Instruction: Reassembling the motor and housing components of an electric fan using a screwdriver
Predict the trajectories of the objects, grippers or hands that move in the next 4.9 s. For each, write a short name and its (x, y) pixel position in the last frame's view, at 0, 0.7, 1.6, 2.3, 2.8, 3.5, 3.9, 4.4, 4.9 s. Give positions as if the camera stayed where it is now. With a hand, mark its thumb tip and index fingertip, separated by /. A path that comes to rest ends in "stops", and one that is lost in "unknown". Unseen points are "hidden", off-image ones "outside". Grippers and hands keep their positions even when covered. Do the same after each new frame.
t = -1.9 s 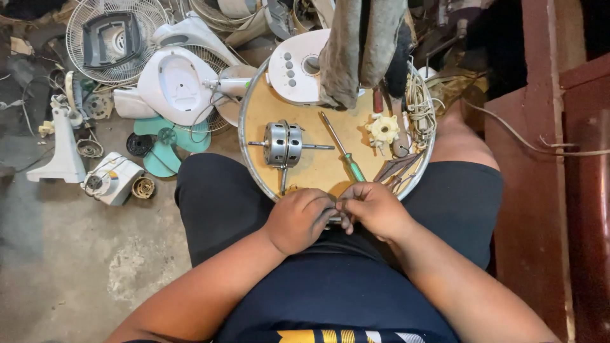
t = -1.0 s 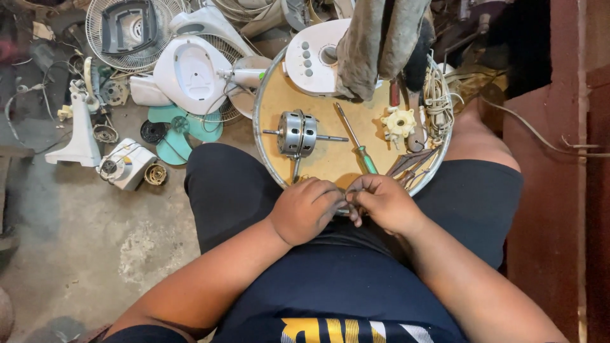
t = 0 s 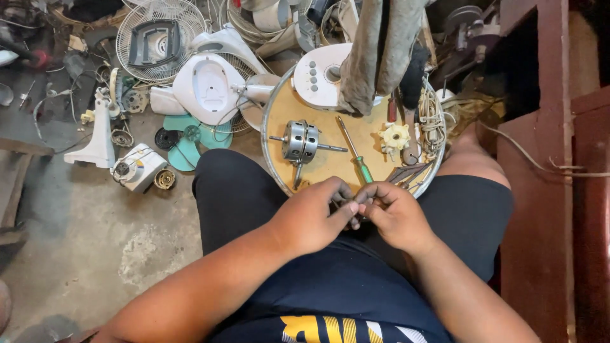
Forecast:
small metal bolt: (360, 207) (360, 236) (358, 230) (358, 234) (357, 233) (357, 230) (356, 223) (351, 226) (354, 228)
left hand: (355, 209)/(350, 199) (359, 245)/(351, 237) (359, 244)/(358, 225) (359, 242)/(354, 233) (360, 244)/(358, 228) (358, 236)/(349, 229) (350, 226)/(345, 221) (354, 234)/(347, 226) (355, 232)/(342, 230)
right hand: (351, 208)/(348, 200) (369, 236)/(363, 227) (375, 226)/(377, 220) (374, 229)/(375, 224) (373, 231)/(375, 224) (370, 233)/(383, 227) (359, 235)/(364, 218) (363, 222)/(360, 217) (361, 222)/(361, 223)

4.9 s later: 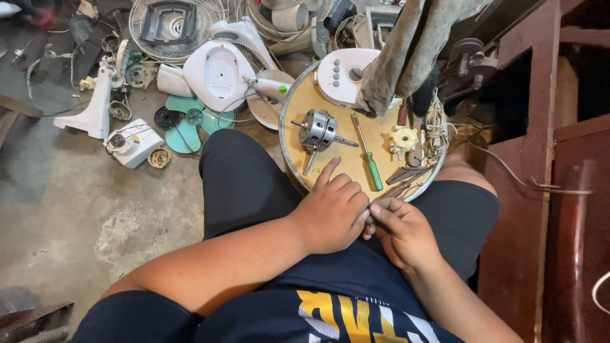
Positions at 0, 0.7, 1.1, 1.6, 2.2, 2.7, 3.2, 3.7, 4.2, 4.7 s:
small metal bolt: (367, 209) (370, 212) (368, 209) hidden hidden hidden hidden (362, 203) (366, 198) (369, 195)
left hand: (371, 210)/(357, 209) (365, 201)/(347, 221) (363, 199)/(345, 217) (364, 201)/(346, 218) (355, 191)/(348, 210) (351, 191)/(349, 208) (352, 190)/(353, 204) (361, 198)/(357, 202) (365, 193)/(356, 203) (366, 196)/(366, 189)
right hand: (372, 206)/(370, 208) (364, 217)/(375, 205) (362, 215)/(373, 210) (368, 211)/(369, 207) (401, 206)/(410, 195) unknown

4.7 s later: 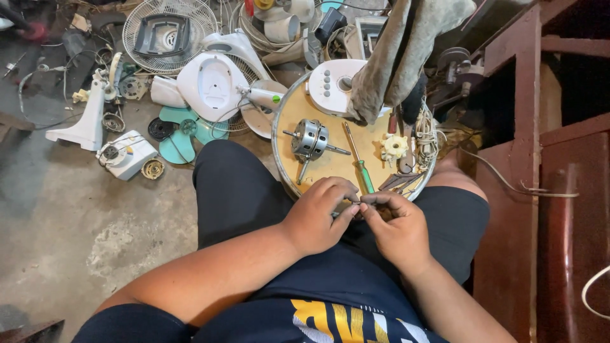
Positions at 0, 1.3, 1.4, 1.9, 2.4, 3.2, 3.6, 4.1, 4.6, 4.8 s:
left hand: (355, 204)/(355, 198) (356, 211)/(355, 206) (357, 210)/(351, 208) (355, 203)/(346, 209) (354, 210)/(353, 202) (353, 203)/(342, 216) (355, 209)/(355, 202) (357, 206)/(341, 219) (356, 212)/(355, 203) (354, 206)/(351, 206)

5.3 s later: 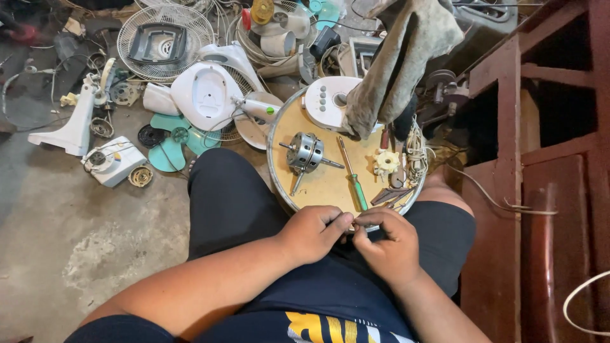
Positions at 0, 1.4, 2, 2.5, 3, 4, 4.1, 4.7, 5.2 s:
small metal bolt: (354, 225) (360, 209) hidden hidden (344, 209) (344, 209) (344, 209) (344, 209) hidden
small metal bolt: hidden hidden hidden hidden hidden hidden hidden (347, 182) (349, 199)
left hand: (351, 215)/(343, 238) (339, 210)/(332, 207) (327, 202)/(323, 204) (330, 191)/(332, 184) (310, 165)/(309, 144) (319, 172)/(318, 161) (319, 172)/(318, 161) (336, 191)/(333, 175) (351, 199)/(347, 196)
right hand: (361, 225)/(357, 222) (359, 211)/(358, 204) (346, 206)/(349, 199) (355, 176)/(360, 167) (333, 152)/(335, 144) (344, 159)/(345, 155) (342, 157)/(345, 159) (344, 185)/(344, 181) (350, 203)/(349, 201)

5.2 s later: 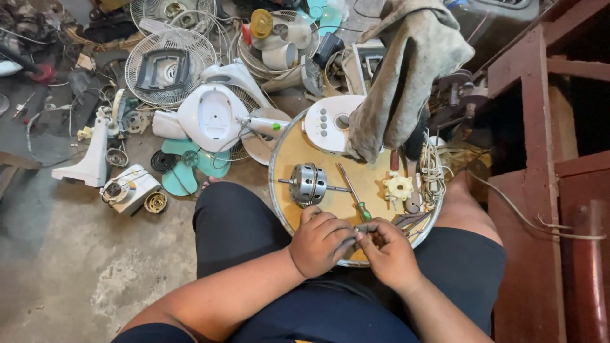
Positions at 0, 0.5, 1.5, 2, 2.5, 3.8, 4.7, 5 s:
left hand: (357, 237)/(352, 234) (343, 239)/(348, 237) (351, 244)/(347, 241) (354, 245)/(350, 240) (354, 244)/(351, 240) (356, 249)/(354, 238) stops
right hand: (358, 234)/(358, 231) (355, 240)/(354, 238) (353, 240)/(357, 249) stops

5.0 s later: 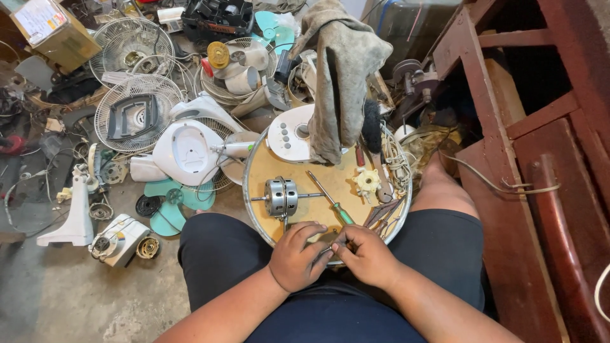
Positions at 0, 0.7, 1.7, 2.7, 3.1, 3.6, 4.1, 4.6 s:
small metal bolt: (332, 246) (331, 247) (355, 278) (342, 277) (352, 255) (345, 262) (339, 262) (342, 256)
left hand: (333, 252)/(327, 242) (332, 252)/(326, 243) (351, 281)/(344, 274) (369, 304)/(358, 223) (342, 268)/(332, 231) (344, 272)/(346, 262) (339, 266)/(334, 262) (342, 266)/(338, 258)
right hand: (334, 245)/(338, 250) (332, 246)/(338, 252) (352, 273)/(359, 282) (345, 270)/(343, 274) (357, 252)/(354, 257) (350, 251)/(339, 250) (339, 260)/(340, 256) (348, 248)/(347, 254)

